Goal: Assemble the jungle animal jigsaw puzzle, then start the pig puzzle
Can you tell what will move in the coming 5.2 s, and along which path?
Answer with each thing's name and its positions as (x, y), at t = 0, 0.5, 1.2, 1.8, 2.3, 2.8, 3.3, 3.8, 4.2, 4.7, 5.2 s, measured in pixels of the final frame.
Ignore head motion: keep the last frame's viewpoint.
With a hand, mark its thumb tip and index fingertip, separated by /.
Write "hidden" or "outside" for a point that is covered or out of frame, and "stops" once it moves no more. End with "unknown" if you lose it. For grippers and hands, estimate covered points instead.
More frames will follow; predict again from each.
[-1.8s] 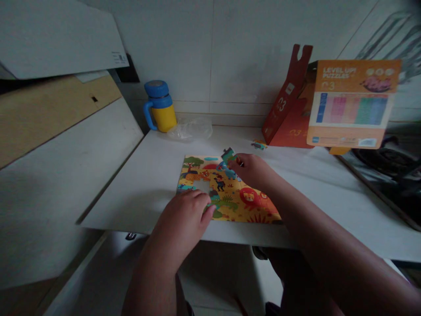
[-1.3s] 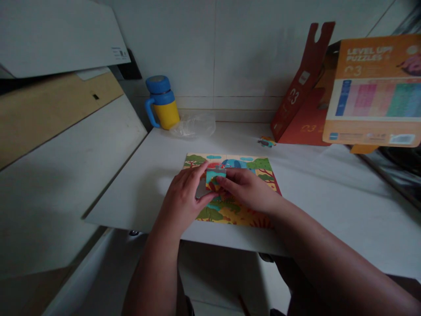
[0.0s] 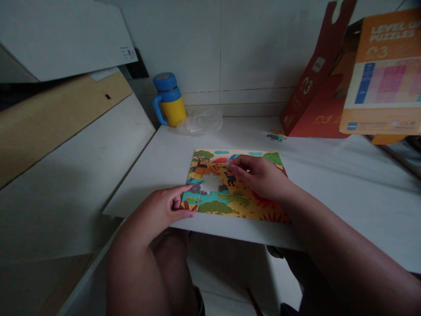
teal corner puzzle piece with leaves: (190, 202) (191, 201) (191, 202) (199, 202) hidden hidden hidden hidden hidden hidden hidden
yellow, teal and gray puzzle piece: (276, 136) (276, 136) (276, 136) (276, 136) (276, 136) (277, 135) (272, 142) (275, 142) (275, 141) (276, 139) (263, 140)
left hand: (194, 212)/(194, 187) (195, 209)/(196, 187) (196, 207)/(200, 193) (197, 202)/(200, 193) (201, 201)/(199, 194) (203, 199)/(199, 198) stops
right hand: (230, 168)/(230, 173) (230, 169)/(232, 175) (229, 171)/(231, 178) (242, 161)/(241, 164) (276, 138)/(280, 137) (269, 144)/(270, 138) (268, 146)/(276, 140) (270, 146)/(287, 142) (271, 145)/(285, 143) (273, 144)/(288, 141) (260, 141)/(263, 130)

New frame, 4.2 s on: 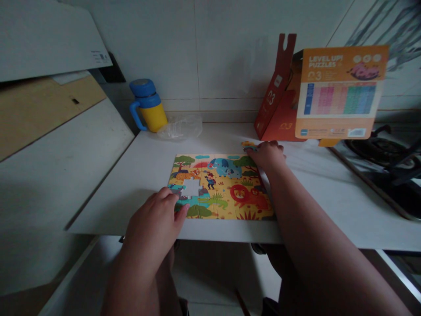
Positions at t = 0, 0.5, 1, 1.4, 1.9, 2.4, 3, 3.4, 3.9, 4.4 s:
yellow, teal and gray puzzle piece: (249, 146) (250, 144) (238, 145) (201, 176) (192, 186) stops
left hand: (184, 204)/(180, 203) (184, 204)/(180, 203) (184, 204)/(180, 204) (184, 205)/(180, 205) (185, 207)/(180, 206) (185, 208)/(179, 207) (185, 208)/(179, 204) (185, 208)/(178, 204) (188, 206)/(185, 197) (194, 214)/(187, 194)
right hand: (247, 149)/(259, 147) (248, 148)/(261, 146) (236, 146)/(238, 137) (207, 174)/(211, 168) (200, 183)/(198, 181) (197, 187)/(192, 174) (196, 191)/(191, 181) (197, 192)/(190, 186) (196, 197)/(189, 192) (205, 188)/(202, 176)

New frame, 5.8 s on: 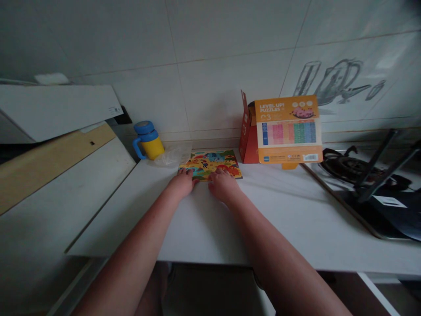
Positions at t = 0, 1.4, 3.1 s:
large orange and red puzzle carton: (271, 136) (264, 130) (250, 141)
left hand: (196, 179)/(193, 170) (202, 182)/(198, 189) (205, 185)/(202, 189)
right hand: (212, 184)/(211, 179) (272, 129)/(283, 105) outside

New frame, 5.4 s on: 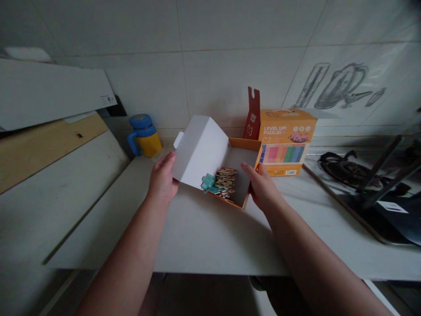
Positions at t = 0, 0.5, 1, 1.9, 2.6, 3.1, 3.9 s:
flat orange pig puzzle box: (234, 172) (235, 171) (234, 170) (234, 170) (237, 167) (231, 160) (230, 167)
pile of pig puzzle pieces: (224, 183) (224, 183) (224, 183) (225, 184) (227, 181) (223, 181) (211, 184)
left hand: (176, 152)/(176, 154) (187, 163)/(181, 156) (209, 173)/(205, 184) (210, 174)/(208, 183) (223, 195)/(219, 193) (218, 197)/(216, 196) (219, 206)/(204, 206)

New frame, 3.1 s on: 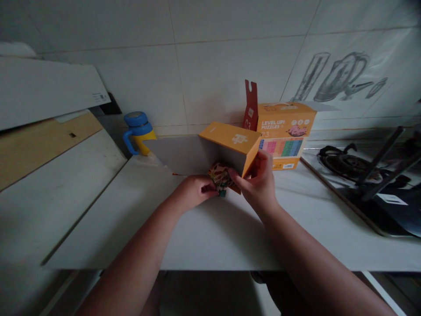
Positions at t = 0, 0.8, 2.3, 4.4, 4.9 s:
flat orange pig puzzle box: (228, 156) (228, 163) (240, 164) (101, 194) (101, 194)
pile of pig puzzle pieces: (220, 178) (208, 181) hidden (200, 182) (203, 180)
pale mint and red puzzle piece: hidden (217, 197) (199, 196) stops
left hand: (217, 194)/(214, 193) (217, 203)/(202, 203) (198, 162)/(203, 160) unknown
right hand: (231, 173)/(250, 152) (239, 172)/(255, 150) (225, 171)/(224, 159) (216, 192)/(216, 175) (231, 177)/(233, 171)

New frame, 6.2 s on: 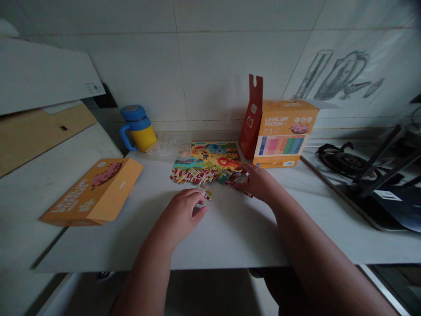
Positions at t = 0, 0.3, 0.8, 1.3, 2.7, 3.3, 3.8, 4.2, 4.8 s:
pale mint and red puzzle piece: (203, 196) (208, 201) stops
mint green patterned puzzle piece: hidden (247, 169) (249, 167) (253, 168) (215, 193) (230, 181) (249, 170) stops
left hand: (204, 208)/(206, 205) (207, 213)/(207, 204) (204, 211)/(209, 206) (201, 209)/(205, 202) (200, 210)/(210, 195) (201, 210)/(210, 201) (202, 211)/(209, 203) stops
right hand: (236, 185)/(237, 171) (240, 177)/(242, 170) (246, 170)/(245, 167) (254, 171)/(249, 169) (218, 193)/(218, 184) (230, 175)/(230, 174) (246, 170)/(243, 167) (250, 170)/(245, 167) (255, 172)/(248, 167)

